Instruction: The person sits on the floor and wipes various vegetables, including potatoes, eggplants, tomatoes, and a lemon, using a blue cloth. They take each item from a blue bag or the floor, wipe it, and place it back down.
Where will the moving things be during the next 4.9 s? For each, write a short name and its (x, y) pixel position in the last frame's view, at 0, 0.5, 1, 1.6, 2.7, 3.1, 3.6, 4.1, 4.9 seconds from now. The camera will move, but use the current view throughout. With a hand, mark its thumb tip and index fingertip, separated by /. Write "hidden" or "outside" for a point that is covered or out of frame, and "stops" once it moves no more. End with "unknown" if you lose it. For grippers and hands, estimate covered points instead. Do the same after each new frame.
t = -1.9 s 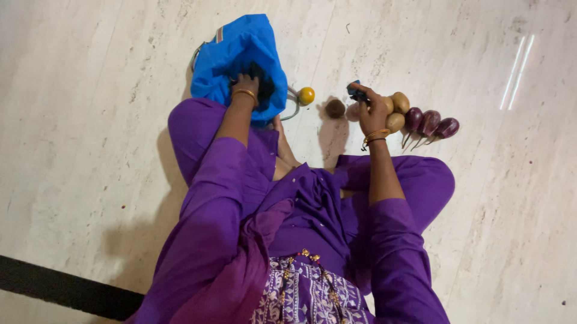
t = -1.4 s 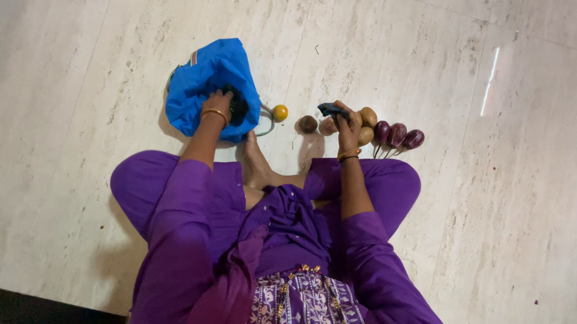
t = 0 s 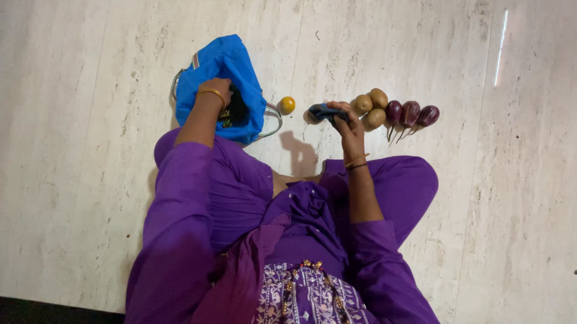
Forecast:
blue cloth: (325, 112) (334, 120) (335, 119) (338, 119) (320, 118) (317, 127) (324, 128) (332, 124) (320, 125)
red tomato: hidden hidden hidden hidden (315, 131) (311, 117) (309, 120) (316, 128) (306, 128)
blue fabric bag: (220, 86) (221, 79) (214, 80) (212, 77) (217, 84) stops
left hand: (229, 94)/(228, 86) (231, 94)/(227, 83) (224, 87)/(207, 72) (213, 96)/(202, 87) (306, 120)/(315, 116) (300, 113)/(315, 112) (300, 115)/(311, 112) (309, 123)/(317, 117) (307, 121)/(308, 119)
right hand: (336, 118)/(334, 106) (342, 123)/(341, 111) (345, 123)/(345, 111) (347, 122)/(346, 110) (321, 119)/(321, 107) (315, 127)/(318, 116) (321, 127)/(323, 120) (328, 122)/(328, 115) (319, 130)/(319, 118)

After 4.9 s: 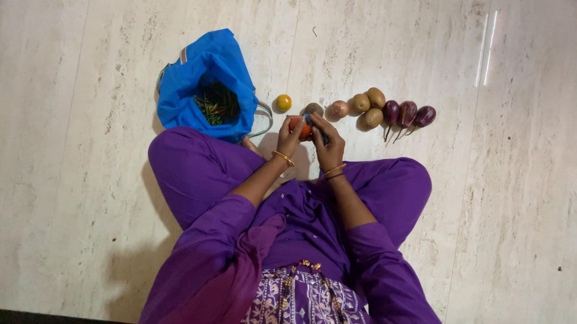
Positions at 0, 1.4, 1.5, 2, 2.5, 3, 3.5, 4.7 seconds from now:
blue cloth: (314, 124) (314, 119) (314, 119) (305, 126) (301, 127) (319, 127) (310, 128) (308, 129)
red tomato: (300, 127) (313, 138) (311, 134) (308, 140) (294, 122) (305, 128) (304, 137) (294, 126)
left hand: (301, 120)/(302, 118) (311, 135)/(312, 124) (306, 130)/(309, 120) (303, 133)/(309, 130) (286, 119)/(291, 110) (301, 130)/(302, 117) (302, 126)/(300, 128) (297, 128)/(294, 119)

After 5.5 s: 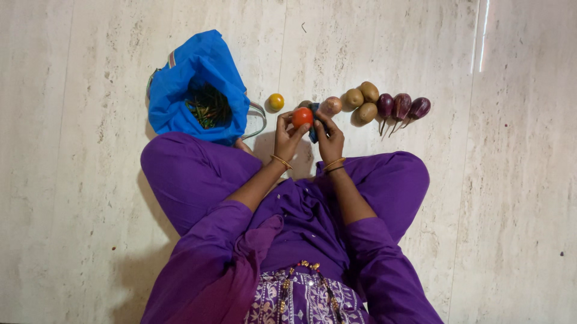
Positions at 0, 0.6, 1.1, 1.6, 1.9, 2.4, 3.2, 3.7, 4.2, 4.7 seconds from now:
blue cloth: (315, 118) (319, 110) (302, 114) (307, 121) (303, 115) (308, 113) (307, 112) (319, 108) (323, 111) (323, 113)
red tomato: (302, 118) (317, 125) (305, 136) (288, 121) (304, 134) (302, 131) (295, 113) (301, 103) (260, 82) (267, 85)
left hand: (306, 126)/(296, 114) (313, 131)/(311, 117) (299, 126)/(306, 131) (281, 117)/(287, 113) (296, 126)/(304, 126) (312, 138)/(305, 121) (290, 111)/(290, 100) (304, 109)/(298, 92) (265, 92)/(262, 73) (265, 80)/(261, 80)
right hand: (318, 123)/(318, 113) (327, 121)/(325, 114) (310, 127)/(305, 116) (307, 131)/(307, 118) (314, 129)/(308, 118) (320, 130)/(313, 117) (315, 130)/(312, 114) (325, 120)/(325, 109) (327, 122)/(329, 112) (327, 122)/(330, 112)

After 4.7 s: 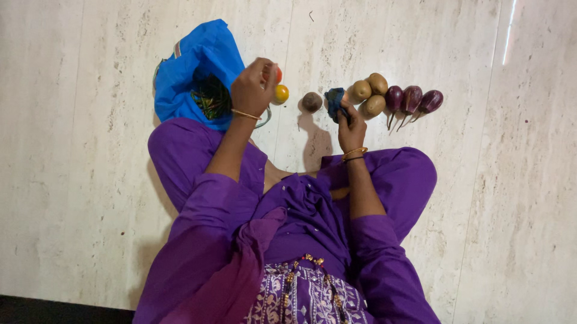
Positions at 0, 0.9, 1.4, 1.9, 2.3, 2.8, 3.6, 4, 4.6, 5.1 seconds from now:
blue cloth: (335, 103) (329, 103) (329, 104) (326, 104) (326, 103) (317, 108) (308, 124) (313, 119) (309, 124) (306, 128)
orange-green chili pepper: hidden hidden hidden hidden hidden hidden hidden (305, 130) (300, 142) (299, 131)
left hand: (273, 69)/(269, 69) (228, 105)/(213, 78) (211, 86)/(194, 75) (196, 77)/(197, 78) (199, 81)/(200, 78) (232, 97)/(231, 83) (302, 136)/(305, 125) (304, 139)/(306, 122) (297, 135)/(303, 122) (292, 128)/(298, 116)
right hand: (340, 112)/(342, 102) (334, 113)/(334, 102) (335, 114)/(335, 104) (332, 115)/(333, 105) (331, 113)/(333, 103) (327, 116)/(324, 108) (306, 128)/(310, 121) (311, 122)/(316, 116) (307, 124)/(313, 121) (302, 128)/(309, 124)

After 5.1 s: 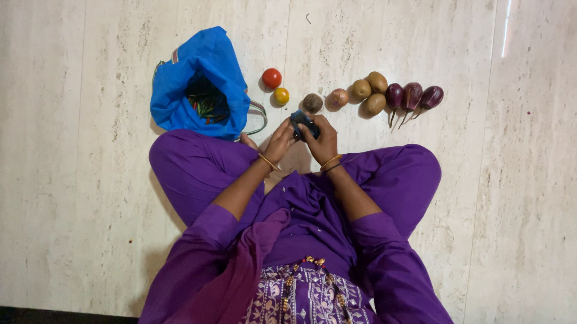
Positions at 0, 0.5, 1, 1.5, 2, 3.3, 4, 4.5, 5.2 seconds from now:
blue cloth: (304, 125) (309, 122) (303, 128) (310, 121) (310, 120) (306, 117) (315, 119) stops
orange-green chili pepper: (299, 129) (297, 118) (289, 124) (300, 126) hidden (299, 124) (307, 132) (306, 131) (303, 124)
left hand: (292, 126)/(298, 115) (295, 128)/(301, 118) (290, 123)/(299, 120) (294, 128)/(299, 117) (296, 127)/(300, 111) (293, 126)/(298, 118) (307, 139)/(309, 122) (304, 135)/(307, 122) (300, 128)/(304, 118)
right hand: (300, 126)/(306, 121) (304, 124)/(309, 117) (299, 131)/(303, 123) (308, 123)/(311, 114) (309, 121)/(312, 112) (308, 124)/(308, 112) (316, 120)/(317, 112) stops

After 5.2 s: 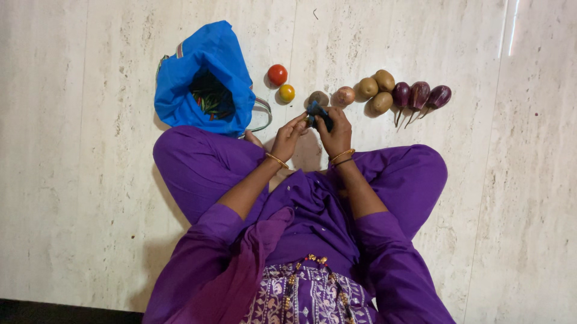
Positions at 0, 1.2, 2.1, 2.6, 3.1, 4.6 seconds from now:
blue cloth: (317, 115) (312, 120) (367, 101) (369, 96) (370, 101) (350, 108)
orange-green chili pepper: (306, 121) hidden (303, 86) (314, 63) stops
left hand: (302, 124)/(306, 114) (303, 130)/(311, 122) (305, 91)/(309, 82) (312, 82)/(317, 67) (285, 66)/(289, 63) (197, 93)/(201, 76)
right hand: (317, 117)/(320, 110) (312, 122)/(314, 112) (365, 99)/(369, 90) (368, 93)/(373, 84) (371, 98)/(374, 90) (347, 106)/(349, 98)

